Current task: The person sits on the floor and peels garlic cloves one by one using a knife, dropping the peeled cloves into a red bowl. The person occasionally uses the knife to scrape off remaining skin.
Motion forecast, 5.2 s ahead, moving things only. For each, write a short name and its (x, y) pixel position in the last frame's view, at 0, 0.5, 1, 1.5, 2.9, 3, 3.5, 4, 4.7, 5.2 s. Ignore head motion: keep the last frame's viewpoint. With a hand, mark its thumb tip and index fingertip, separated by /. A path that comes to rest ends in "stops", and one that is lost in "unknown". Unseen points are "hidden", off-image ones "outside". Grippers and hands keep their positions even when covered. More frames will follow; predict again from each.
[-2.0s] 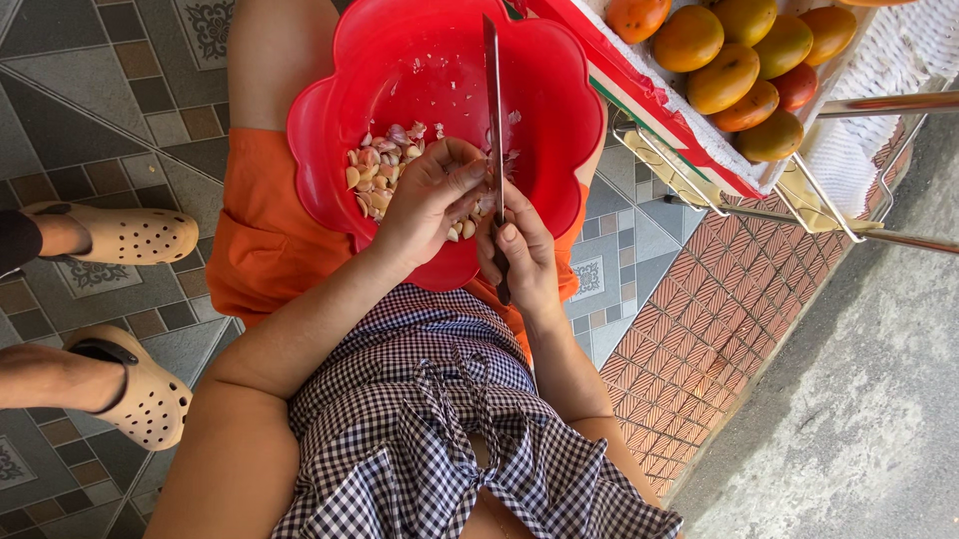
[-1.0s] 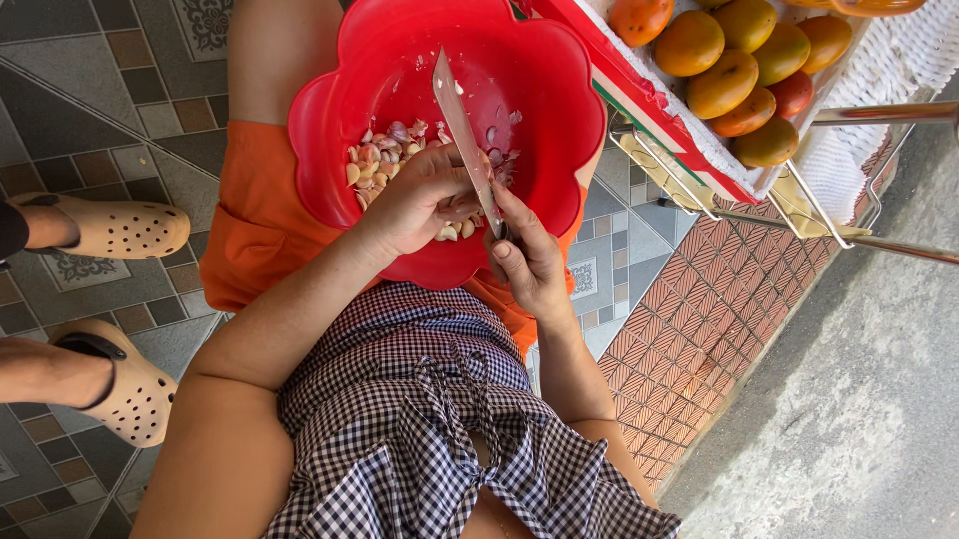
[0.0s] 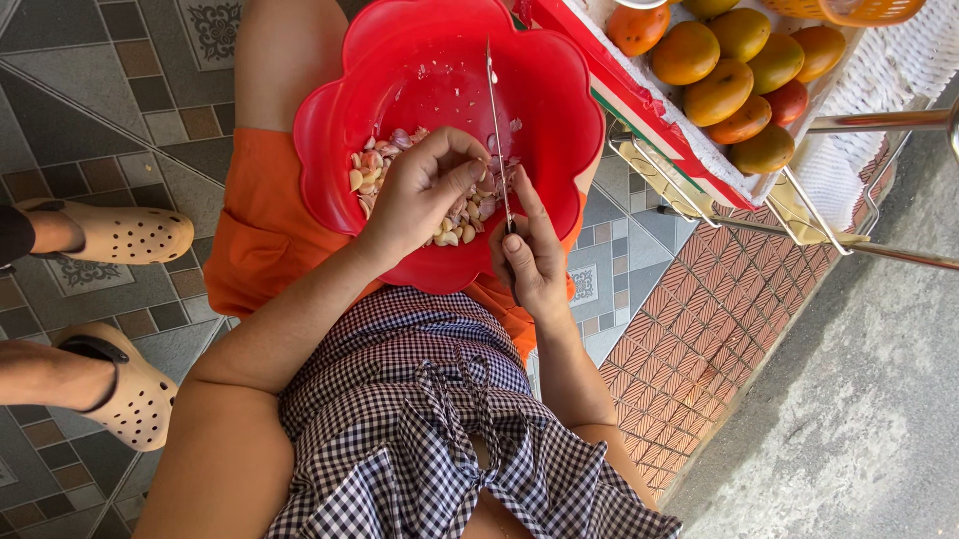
long kitchen knife with dark handle: (501, 160) (481, 158) (507, 166) (530, 161) (471, 171) (488, 169) (571, 154) (541, 156) (484, 151) (521, 153)
garlic clove: (489, 165) (483, 189) (488, 179) (486, 168) (485, 182) (484, 180) hidden hidden hidden hidden
left hand: (480, 168)/(482, 165) (479, 188)/(480, 180) (479, 184)/(479, 177) (476, 168)/(479, 164) (468, 175)/(487, 179) (472, 176)/(495, 181) (487, 120)/(492, 114) outside (448, 133)/(501, 104) (491, 175)/(492, 159)
right hand: (509, 237)/(520, 175) (498, 232)/(498, 180) (530, 231)/(497, 198) (539, 228)/(516, 184) (503, 246)/(490, 194) (512, 245)/(493, 194) (564, 216)/(556, 162) (533, 215)/(539, 163) (493, 221)/(507, 161) (526, 231)/(514, 174)

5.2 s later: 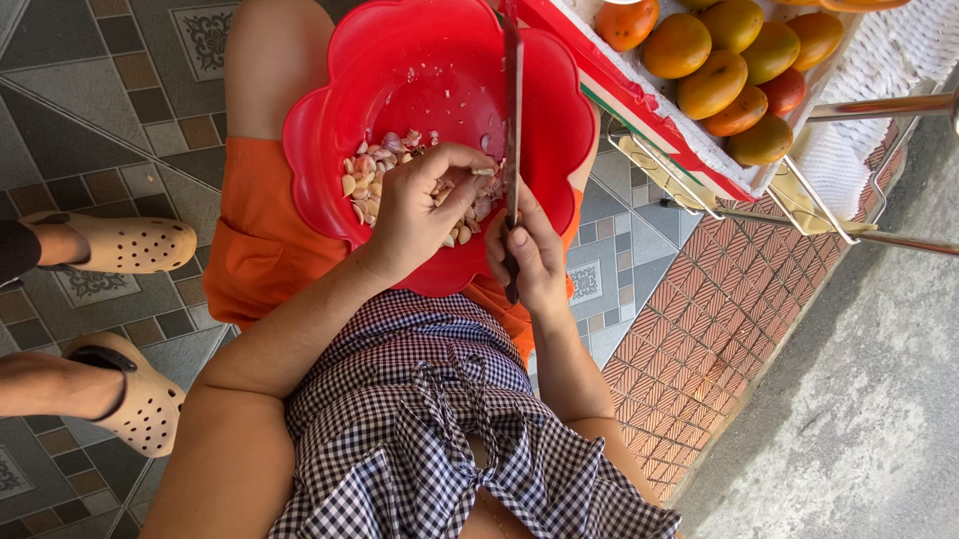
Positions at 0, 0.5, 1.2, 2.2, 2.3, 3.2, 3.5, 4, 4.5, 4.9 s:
long kitchen knife with dark handle: (512, 153) (466, 168) (457, 171) (496, 153) (513, 151) (482, 158) (498, 157) (527, 149) (473, 160) (487, 170)
garlic clove: (484, 171) (482, 179) hidden (480, 163) (470, 158) (476, 168) (476, 172) (478, 175) (479, 171) (476, 181)
left hand: (483, 176)/(484, 160) (476, 190)/(477, 169) (460, 192)/(467, 164) (475, 175)/(480, 155) (458, 158)/(467, 147) (463, 170)/(470, 157) (462, 175)/(467, 168) (465, 174)/(471, 171) (469, 174)/(472, 170) (464, 181)/(471, 174)
right hand: (520, 230)/(507, 174) (488, 244)/(503, 173) (494, 251)/(491, 191) (512, 224)/(486, 178) (529, 221)/(495, 175) (494, 227)/(484, 172) (520, 219)/(483, 192) (530, 213)/(522, 161) (493, 241)/(489, 178) (511, 237)/(485, 188)

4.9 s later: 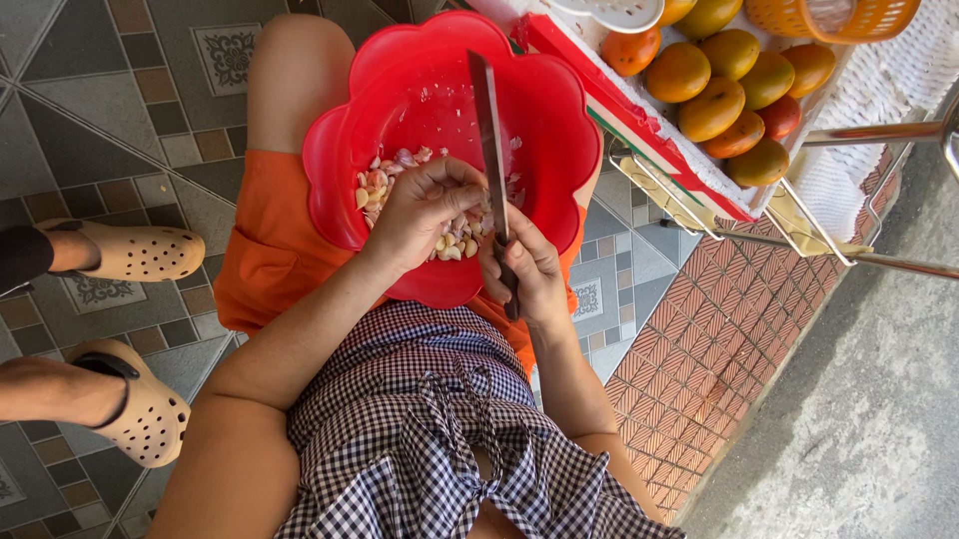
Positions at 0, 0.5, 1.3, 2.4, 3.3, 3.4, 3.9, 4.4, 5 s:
left hand: (473, 191)/(479, 184) (470, 182)/(473, 174) (475, 189)/(461, 169) (471, 182)/(467, 160) (471, 180)/(467, 172) (472, 183)/(467, 174) (473, 189)/(479, 173) (473, 187)/(477, 165) (475, 199)/(473, 162)
right hand: (517, 246)/(493, 198) (508, 242)/(513, 179) (495, 242)/(507, 179) (496, 239)/(492, 185) (513, 232)/(500, 183) (501, 238)/(496, 185) (501, 234)/(490, 187) (511, 231)/(499, 180) (503, 233)/(485, 188)

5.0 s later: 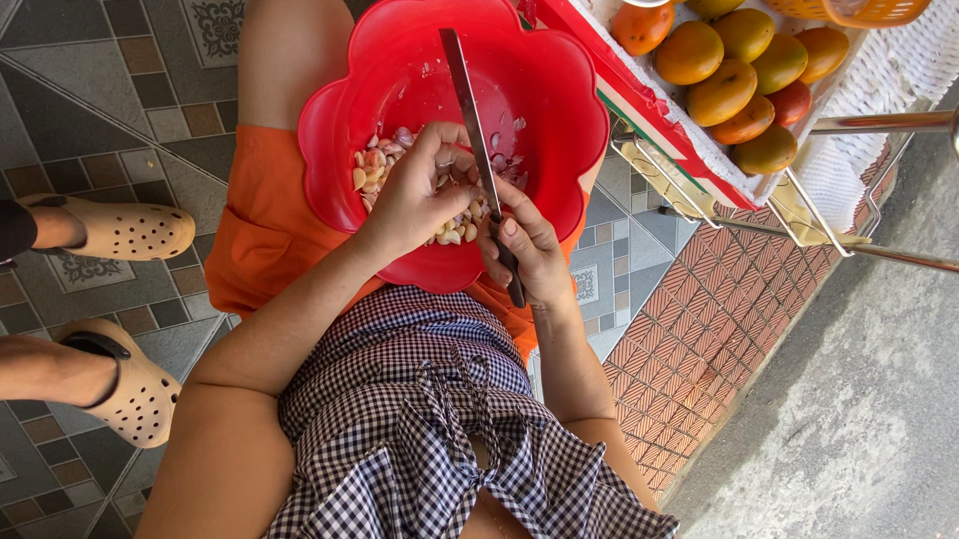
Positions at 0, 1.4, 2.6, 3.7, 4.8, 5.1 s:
long kitchen knife with dark handle: (482, 165) (579, 157) (495, 161) (504, 164) (526, 158) (463, 175)
right hand: (506, 222)/(487, 175) (574, 211)/(560, 184) (504, 218)/(495, 170) (513, 231)/(510, 172) (525, 221)/(524, 168) (492, 245)/(495, 186)

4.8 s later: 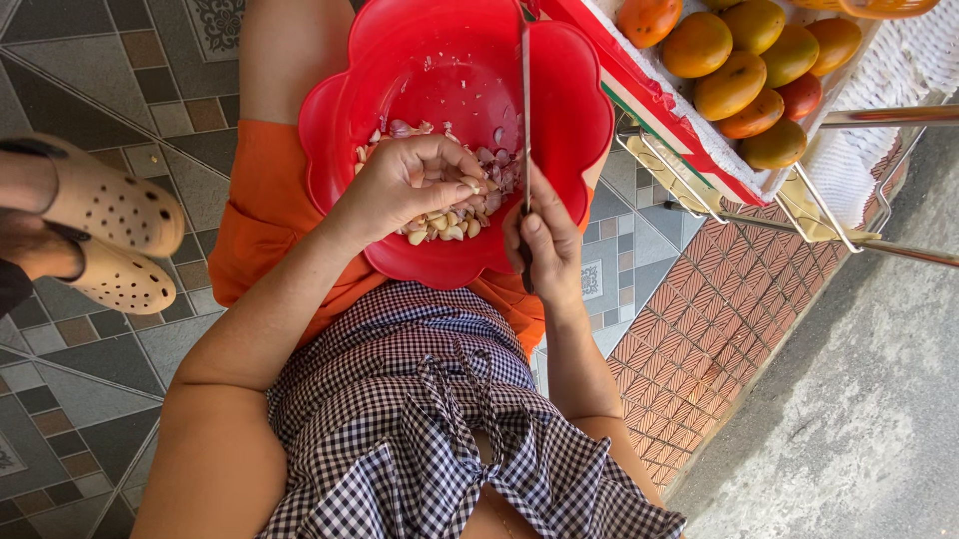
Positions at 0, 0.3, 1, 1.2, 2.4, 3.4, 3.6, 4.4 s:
long kitchen knife with dark handle: (527, 153) (464, 170) (466, 172) (572, 131) (467, 156) (468, 150) (496, 158) (540, 158)
garlic clove: (472, 184) (479, 179) (474, 198) (472, 206) hidden (472, 183) (483, 177) hidden
left hand: (468, 186)/(475, 175) (474, 190)/(468, 159) (472, 210)/(478, 165) (468, 212)/(480, 166) (481, 194)/(478, 175) (477, 184)/(469, 174) (478, 180)/(468, 173) (456, 63)/(462, 37)
right hand: (527, 217)/(526, 163) (494, 241)/(497, 181) (506, 245)/(497, 188) (564, 201)/(559, 150) (487, 232)/(500, 182) (485, 231)/(491, 175) (505, 220)/(503, 169) (538, 208)/(548, 161)

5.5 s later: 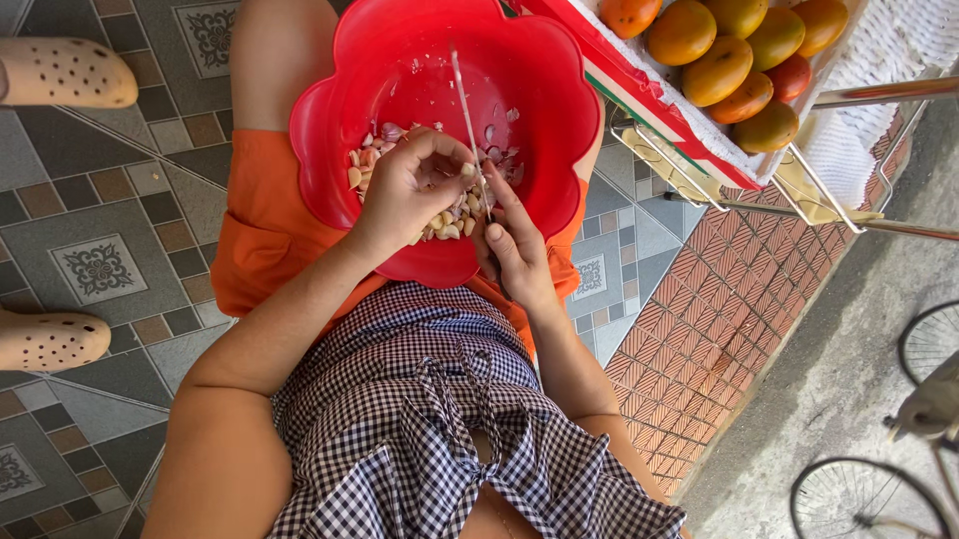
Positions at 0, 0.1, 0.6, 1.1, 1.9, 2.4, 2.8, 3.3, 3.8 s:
long kitchen knife with dark handle: (477, 160) (457, 159) (458, 156) (517, 147) (461, 153) (479, 156) (446, 174) (456, 164) (443, 176)
left hand: (471, 177)/(469, 161) (467, 185)/(472, 160) (467, 191)/(454, 153) (465, 175)/(444, 150) (460, 186)/(464, 170) (466, 181)/(466, 162) (452, 172)/(460, 165) (457, 181)/(463, 172) (449, 178)/(454, 169)
right hand: (490, 227)/(491, 172) (479, 230)/(494, 169) (483, 228)/(486, 173) (527, 200)/(511, 158) (483, 228)/(484, 170) (495, 231)/(494, 171) (478, 240)/(495, 179) (488, 233)/(494, 181) (476, 245)/(491, 182)

